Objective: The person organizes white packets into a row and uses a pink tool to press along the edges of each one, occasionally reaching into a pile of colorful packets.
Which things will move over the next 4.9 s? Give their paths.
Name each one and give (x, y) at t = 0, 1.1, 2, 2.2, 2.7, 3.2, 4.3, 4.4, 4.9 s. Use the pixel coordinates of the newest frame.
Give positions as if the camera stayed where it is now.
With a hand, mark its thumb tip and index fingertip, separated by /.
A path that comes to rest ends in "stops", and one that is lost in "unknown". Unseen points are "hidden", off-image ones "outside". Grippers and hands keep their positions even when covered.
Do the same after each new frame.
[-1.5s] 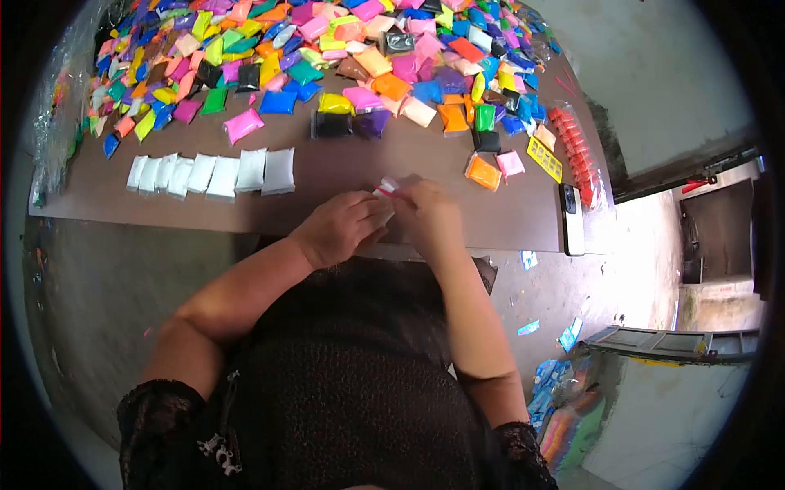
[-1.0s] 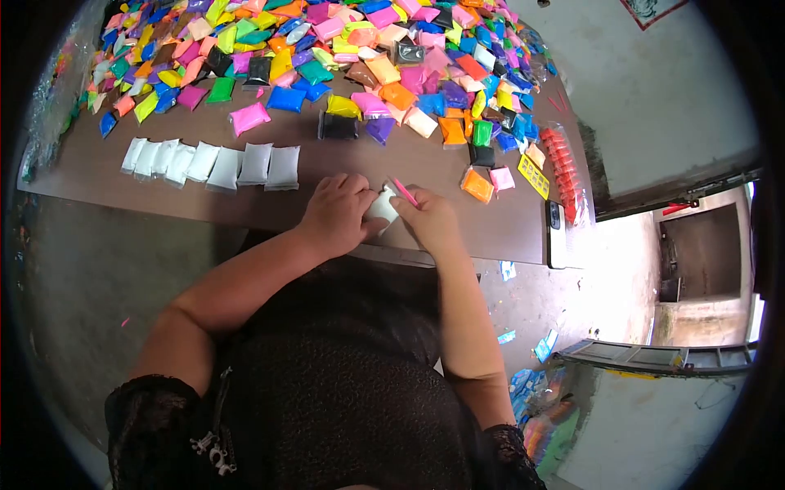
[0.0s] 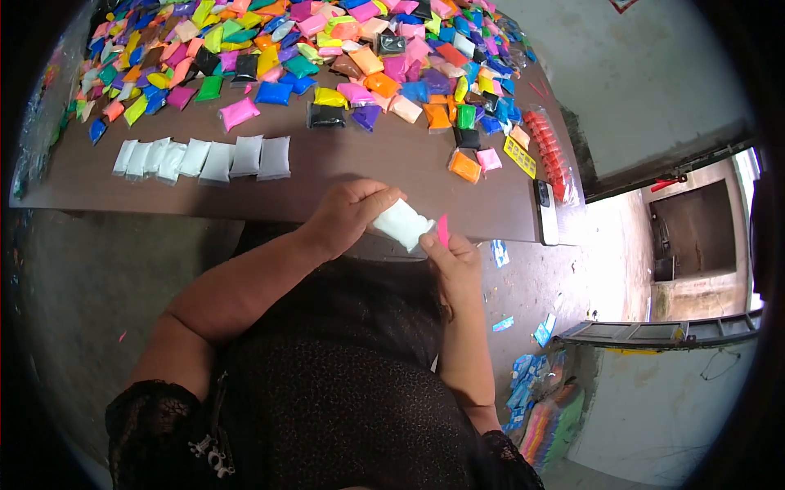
pink plastic tool: (443, 232) (468, 228) (449, 214) (436, 216) (396, 202) (384, 202) (418, 287) (420, 293) (425, 325)
white packet: (402, 224) (428, 210) (386, 182) (368, 180) (377, 188) stops
left hand: (394, 195)/(405, 203) (375, 185)/(381, 186) (393, 196)/(388, 176) (368, 185)/(376, 148) (365, 213)/(376, 201) stops
right hand: (424, 237)/(423, 237) (446, 230)/(450, 234) (444, 218)/(428, 225) (433, 223)/(423, 231) (402, 213)/(403, 207) (388, 210)/(392, 209) (434, 285)/(437, 289) (430, 302)/(436, 307) (416, 337)/(423, 332)

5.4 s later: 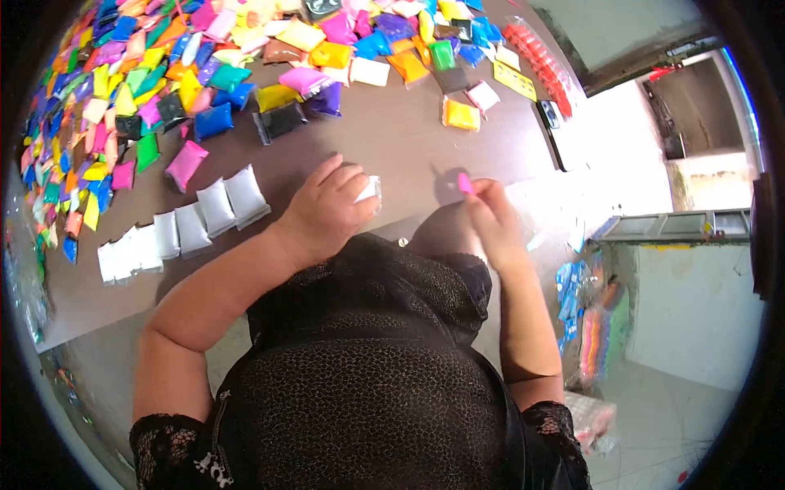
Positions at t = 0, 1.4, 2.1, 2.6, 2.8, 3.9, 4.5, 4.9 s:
pink plastic tool: (465, 184) (396, 151) (395, 150) (374, 180) (372, 176) (401, 160) (380, 176) (364, 162)
white packet: (367, 190) (355, 207) (366, 195) (364, 186) (365, 182) (357, 169) (346, 174) (348, 175)
left hand: (366, 214)/(373, 203) (317, 264)/(320, 249) (350, 215)/(359, 199) (362, 213)/(369, 195) (363, 211)/(371, 194) (345, 195)/(355, 175) (343, 217)/(352, 191) (345, 220)/(352, 193)
right hand: (463, 198)/(466, 194) (404, 164)/(402, 162) (404, 164)/(405, 162) (389, 188)/(389, 184) (386, 183)/(394, 184) (411, 172)/(414, 168) (393, 189)/(397, 189) (377, 177)/(381, 170)

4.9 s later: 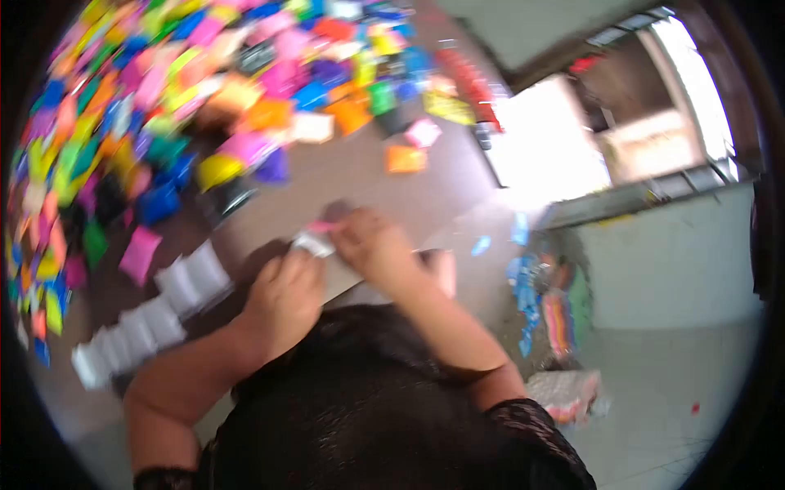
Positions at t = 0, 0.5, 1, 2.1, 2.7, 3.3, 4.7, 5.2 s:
pink plastic tool: (321, 227) (324, 230) (359, 216) (346, 226) (346, 223) (337, 210) (370, 185) (371, 179)
white packet: (312, 246) (318, 245) (321, 253) (303, 247) (307, 240) (308, 238) (324, 226) (318, 224)
left hand: (317, 290)/(319, 262) (322, 290)/(324, 261) (314, 283)/(335, 252) (305, 284)/(308, 253) (320, 288)/(324, 262) (314, 284)/(320, 255) (312, 267)/(320, 241) (313, 271)/(330, 243)
right hand: (338, 240)/(339, 231) (338, 238)/(347, 232) (369, 230)/(372, 227) (357, 243)/(363, 240) (360, 235)/(364, 233) (349, 220)/(356, 220) (357, 195)/(353, 193) (372, 193)/(365, 194)

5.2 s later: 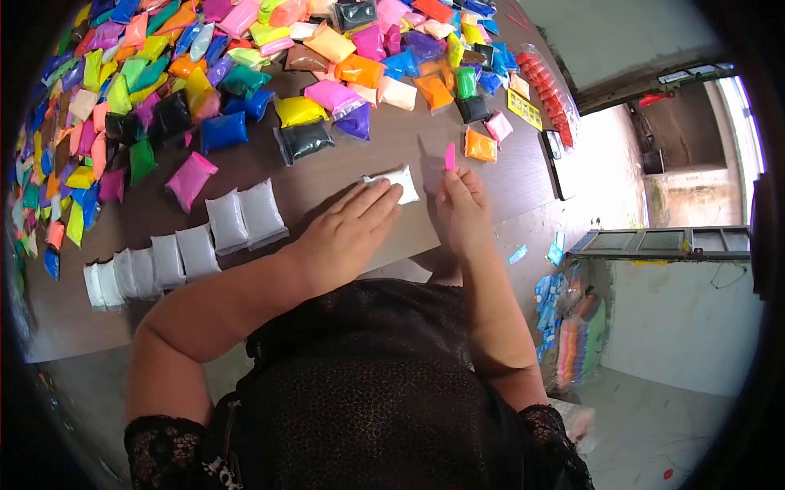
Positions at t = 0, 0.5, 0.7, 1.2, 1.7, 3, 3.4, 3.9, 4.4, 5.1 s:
pink plastic tool: (450, 157) (409, 187) (402, 189) (387, 192) (389, 204) (399, 231) (423, 223) (406, 177) (414, 181) (465, 164)
white packet: (395, 186) (394, 196) (393, 196) (389, 189) (394, 196) (393, 210) (396, 206) (333, 200) stops
left hand: (378, 233)/(402, 208) (375, 239)/(391, 216) (376, 240)/(392, 216) (375, 241)/(392, 216) (381, 244)/(391, 228) (382, 233)/(403, 177) (389, 257)/(412, 198) (324, 251)/(322, 205) (291, 247)/(263, 195) (338, 249)/(335, 200)
right hand: (449, 170)/(440, 170) (425, 198)/(422, 195) (418, 202)/(420, 198) (416, 196)/(420, 191) (409, 219)/(413, 211) (429, 229)/(419, 219) (451, 231)/(448, 221) (425, 191)/(425, 186) (429, 194)/(429, 187) (475, 171)/(477, 166)

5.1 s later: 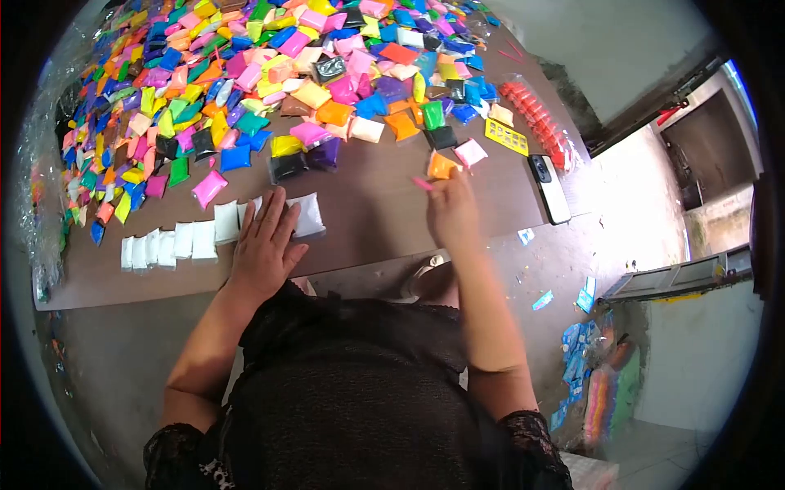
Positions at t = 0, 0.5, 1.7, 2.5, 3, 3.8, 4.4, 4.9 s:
pink plastic tool: (422, 184) (423, 160) (521, 201) (526, 157) (454, 161) stops
white packet: hidden hidden hidden hidden hidden (222, 79) (349, 174) (375, 226)
left hand: (299, 247)/(293, 204) (310, 240)/(302, 203) (309, 240)/(305, 204) (308, 239)/(301, 205) (309, 237)/(297, 196) (216, 90)/(215, 76) (340, 190)/(350, 169) (369, 255)/(375, 219)
right hand: (432, 190)/(435, 186) (438, 169)/(442, 165) (527, 207)/(531, 205) (529, 163)/(530, 164) (460, 170)/(459, 169) (463, 167)/(463, 165) stops

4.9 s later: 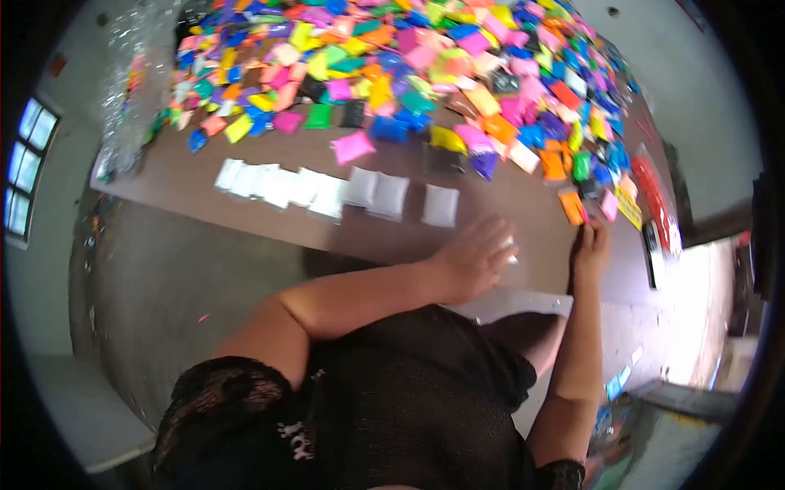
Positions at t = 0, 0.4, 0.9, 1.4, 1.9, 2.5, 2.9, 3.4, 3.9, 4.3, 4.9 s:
pink plastic tool: (585, 217) (583, 214) (585, 216) (553, 248) (543, 262) (595, 281) (569, 264) (533, 253) (527, 242) (508, 240) (524, 252)
white packet: (509, 252) (509, 246) (518, 243) (506, 209) (510, 192) (509, 206) (507, 248) (506, 244) (511, 243) (507, 241) (502, 244)
left hand: (493, 277)/(512, 246) (496, 262)/(512, 229) (497, 252)/(520, 230) (509, 215)/(517, 203) (506, 189)/(520, 179) (507, 201)/(522, 196) (490, 263)/(517, 235) (492, 242)/(504, 236) (485, 266)/(499, 253) (477, 268)/(494, 252) (481, 263)/(501, 248)
right hand: (588, 227)/(589, 220) (589, 225)/(588, 223) (588, 225)/(590, 223) (553, 261)/(555, 257) (545, 280)/(548, 275) (592, 294)/(595, 290) (567, 282)/(568, 276) (537, 271)/(537, 262) (533, 258)/(536, 262) (522, 254)/(527, 256) (524, 271)/(527, 271)

